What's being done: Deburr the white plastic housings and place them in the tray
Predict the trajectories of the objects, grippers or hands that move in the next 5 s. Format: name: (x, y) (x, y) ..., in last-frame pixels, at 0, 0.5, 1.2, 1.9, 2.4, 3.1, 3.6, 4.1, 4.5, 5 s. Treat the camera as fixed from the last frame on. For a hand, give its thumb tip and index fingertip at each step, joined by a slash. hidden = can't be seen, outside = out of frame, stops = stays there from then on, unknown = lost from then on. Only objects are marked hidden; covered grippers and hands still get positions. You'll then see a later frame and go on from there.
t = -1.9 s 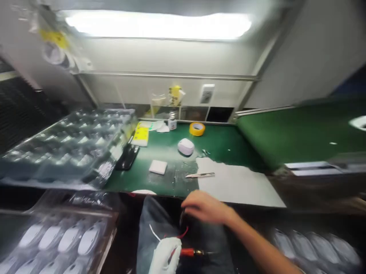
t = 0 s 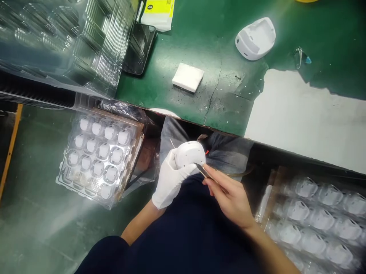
white plastic housing: (190, 157) (188, 158) (190, 159) (194, 164) (193, 159) (194, 158) (194, 160) (198, 160) (193, 161) (193, 157)
metal utility knife: (207, 174) (202, 178) (202, 179) (219, 159) (210, 173) (202, 181) (202, 181) (226, 163) (225, 168) (204, 179)
left hand: (196, 164)/(188, 149) (195, 165)/(185, 151) (197, 166)/(189, 149) (203, 171)/(204, 153) (199, 167)/(197, 146) (200, 166)/(194, 148) (201, 169)/(195, 149) (185, 148)/(198, 148) (202, 169)/(197, 152) (203, 171)/(196, 147)
right hand: (208, 179)/(202, 164) (204, 183)/(196, 168) (206, 185)/(195, 172) (202, 167)/(206, 148) (210, 177)/(203, 163) (204, 185)/(195, 171) (205, 186)/(195, 174) (211, 165)/(217, 156) (218, 171)/(214, 157) (206, 182)/(199, 168)

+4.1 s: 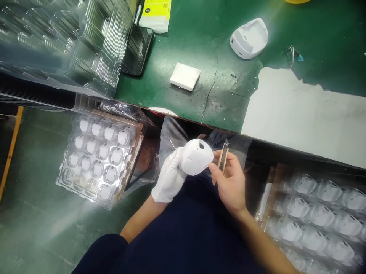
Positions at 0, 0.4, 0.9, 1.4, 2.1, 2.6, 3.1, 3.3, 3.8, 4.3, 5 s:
white plastic housing: (196, 157) (191, 157) (190, 154) (189, 154) (188, 156) (190, 157) (205, 171) (201, 171) (191, 156) stops
metal utility knife: (223, 158) (222, 163) (202, 174) (201, 175) (200, 175) (222, 157) (217, 160) (218, 161) (201, 175) (200, 176) (213, 164)
left hand: (183, 144)/(195, 145) (200, 164)/(195, 149) (200, 166)/(193, 144) (200, 165)/(193, 146) (197, 163)/(191, 149) (194, 156)/(193, 146) (207, 181)/(214, 171) (213, 185)/(214, 155) (199, 187)/(189, 137) (203, 189)/(193, 139) (206, 189)/(191, 139)
right hand: (209, 161)/(215, 152) (216, 166)/(211, 153) (204, 178)/(197, 163) (202, 179)/(193, 165) (202, 179)/(191, 166) (212, 162)/(212, 153) (207, 163)/(206, 152) (213, 153)/(208, 149) (203, 179)/(194, 168) (204, 179)/(195, 170) (203, 167)/(197, 162)

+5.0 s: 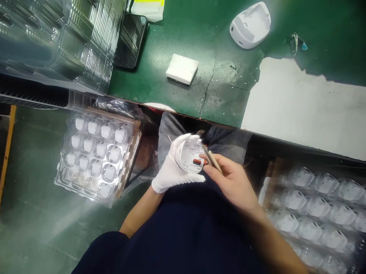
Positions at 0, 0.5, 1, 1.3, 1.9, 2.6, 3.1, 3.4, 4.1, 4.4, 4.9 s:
orange air blow gun: (198, 161) (198, 161) (198, 161) (198, 161) (189, 154) (205, 157) (216, 160) (223, 161) (226, 162) (230, 155) (220, 156)
white plastic housing: (190, 155) (195, 161) (187, 155) (176, 151) (148, 141) (161, 140) (159, 131) (166, 129) (165, 126) (166, 129) (163, 130)
metal utility knife: (213, 161) (206, 157) (278, 117) (277, 98) (276, 105) stops
left hand: (205, 186)/(189, 135) (213, 187)/(207, 144) (199, 181)/(189, 138) (184, 169)/(173, 133) (147, 134)/(148, 130) (160, 132)/(164, 132) (157, 125)/(159, 124) (165, 125)/(166, 124) (167, 126)/(164, 126) (169, 125)/(168, 125) (162, 124)/(164, 122)
right hand: (202, 164)/(196, 159) (192, 171)/(194, 177) (259, 123)/(262, 125) (277, 102)/(279, 96) (208, 157)/(203, 143) (218, 160)/(220, 163) (226, 161)/(226, 166) (234, 162)/(230, 163) (234, 161)/(231, 165) (236, 160)/(232, 162) (228, 159)/(224, 157)

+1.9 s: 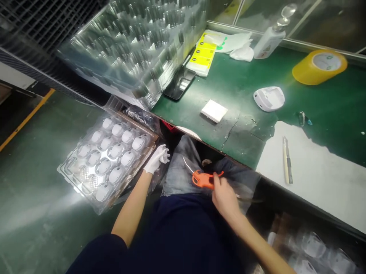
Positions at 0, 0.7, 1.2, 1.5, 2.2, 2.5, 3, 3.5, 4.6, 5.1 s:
orange air blow gun: (205, 180) (220, 187) (230, 193) (237, 196) (237, 197) (242, 192) (232, 189) (203, 186) hidden hidden
white plastic housing: (164, 155) (174, 157) (175, 149) (182, 149) (183, 147) (184, 150) (181, 150) (207, 167) (221, 185) (220, 187)
left hand: (166, 149)/(166, 145) (176, 150)/(178, 151) (175, 143)/(177, 143) (183, 145)/(184, 145) (185, 147)/(182, 146) (188, 147)/(186, 146) (183, 145)/(184, 143) (211, 178)/(204, 167) (224, 196)/(218, 190) (215, 178)/(218, 172)
right hand: (217, 188)/(214, 173) (227, 194)/(229, 198) (235, 198)/(234, 203) (244, 201)/(238, 201) (243, 200)/(239, 203) (245, 199)/(240, 201) (237, 196)/(233, 192) (212, 182)/(210, 172) (232, 185)/(228, 172) (236, 198)/(237, 180)

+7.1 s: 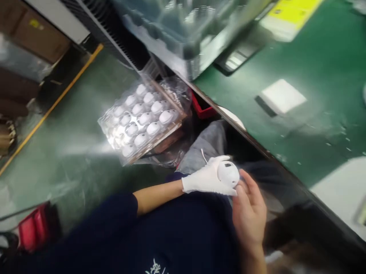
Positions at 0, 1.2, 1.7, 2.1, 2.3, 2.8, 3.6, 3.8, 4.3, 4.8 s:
white plastic housing: (228, 174) (141, 129) hidden hidden hidden hidden hidden hidden hidden hidden
white plastic housing: hidden hidden hidden hidden hidden (249, 180) (248, 173) stops
metal utility knife: outside outside outside outside outside outside (243, 197) (238, 198) stops
left hand: (237, 193)/(233, 157) (149, 128)/(150, 124) unknown
right hand: (236, 183)/(239, 171) (264, 188)/(252, 177) unknown

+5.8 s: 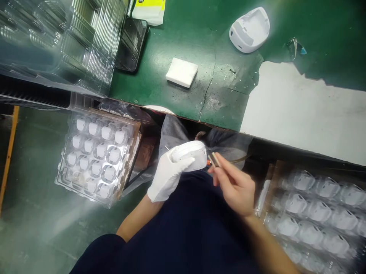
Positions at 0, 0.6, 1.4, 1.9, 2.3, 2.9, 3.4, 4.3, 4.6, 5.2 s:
white plastic housing: (190, 156) (188, 156) (186, 156) (187, 156) (197, 159) (190, 155) (189, 154) (188, 156) (190, 159) (205, 175)
metal utility knife: (214, 161) (202, 172) (201, 172) (203, 170) (226, 150) (204, 170) (202, 174) (201, 175) (219, 159) (215, 153)
left hand: (195, 158)/(197, 143) (196, 160)/(193, 144) (193, 159)/(191, 146) (195, 159)/(194, 143) (200, 162)/(200, 149) (196, 160)/(190, 151) (198, 159)/(185, 160) (197, 161)/(187, 160) (196, 158)/(191, 153) (196, 173)/(214, 169)
right hand: (216, 167)/(214, 151) (206, 177)/(202, 165) (206, 180)/(197, 167) (208, 178)/(200, 165) (207, 159)/(214, 148) (209, 179)/(202, 164) (207, 182)/(202, 168) (207, 183)/(200, 171) (211, 167)/(210, 160) (208, 163)/(206, 148)

